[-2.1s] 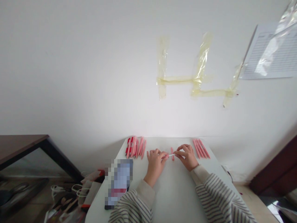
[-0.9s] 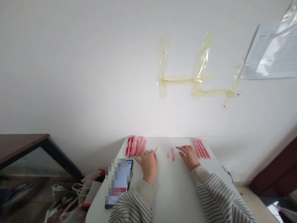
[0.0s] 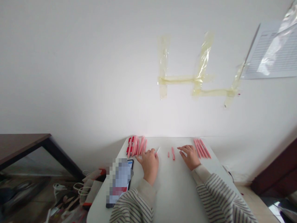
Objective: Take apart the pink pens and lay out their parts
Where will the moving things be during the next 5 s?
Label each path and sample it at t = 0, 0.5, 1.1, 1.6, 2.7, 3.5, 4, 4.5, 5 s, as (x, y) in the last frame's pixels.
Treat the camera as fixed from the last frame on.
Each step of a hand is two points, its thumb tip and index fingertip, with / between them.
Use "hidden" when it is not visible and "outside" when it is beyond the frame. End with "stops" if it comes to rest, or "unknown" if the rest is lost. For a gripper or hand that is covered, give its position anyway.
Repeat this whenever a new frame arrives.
left hand: (155, 155)/(155, 153) (154, 155)/(154, 153) (166, 156)/(166, 154) (170, 157)/(169, 155) (165, 158)/(165, 158) (164, 158)/(164, 157) (162, 158)/(163, 157) (163, 155)/(163, 154) (165, 155)/(166, 153)
right hand: (181, 151)/(177, 149) (181, 151)/(177, 149) (181, 151)/(177, 149) (180, 152)/(176, 150) (174, 154)/(170, 152) (168, 157)/(167, 157) (169, 156)/(168, 157) (174, 152)/(174, 152) (175, 153)/(174, 152)

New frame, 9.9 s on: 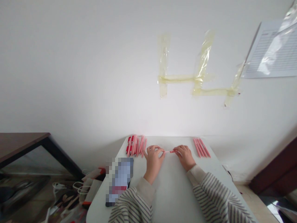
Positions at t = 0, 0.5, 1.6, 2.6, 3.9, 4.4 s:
white ink refill: hidden hidden hidden (157, 148) (162, 150) (167, 150)
left hand: (164, 153)/(165, 152) (166, 153)/(166, 153) (167, 156)/(167, 152) (157, 154)/(156, 152) (157, 153)/(157, 153) (161, 152)/(161, 151)

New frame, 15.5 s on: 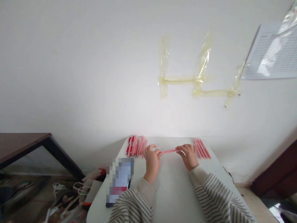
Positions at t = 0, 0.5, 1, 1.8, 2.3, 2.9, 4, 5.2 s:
pink pen front barrel: (164, 152) (164, 151) (167, 152) (178, 158) (181, 160) (181, 160) (180, 159) (181, 158)
pink pen rear barrel with clip: (174, 151) (174, 149) (176, 147) (184, 149) (187, 149) (187, 153) (187, 153) (186, 148)
left hand: (160, 153)/(162, 154) (162, 152)/(162, 152) (165, 153)/(165, 153) (164, 156)/(165, 151) (163, 159)/(165, 153) stops
right hand: (178, 150)/(176, 149) (178, 149)/(177, 146) (180, 146)/(180, 147) (186, 144)/(186, 143) (189, 143)/(187, 142) (193, 141)/(192, 149) (193, 142)/(193, 148) (184, 148)/(186, 143)

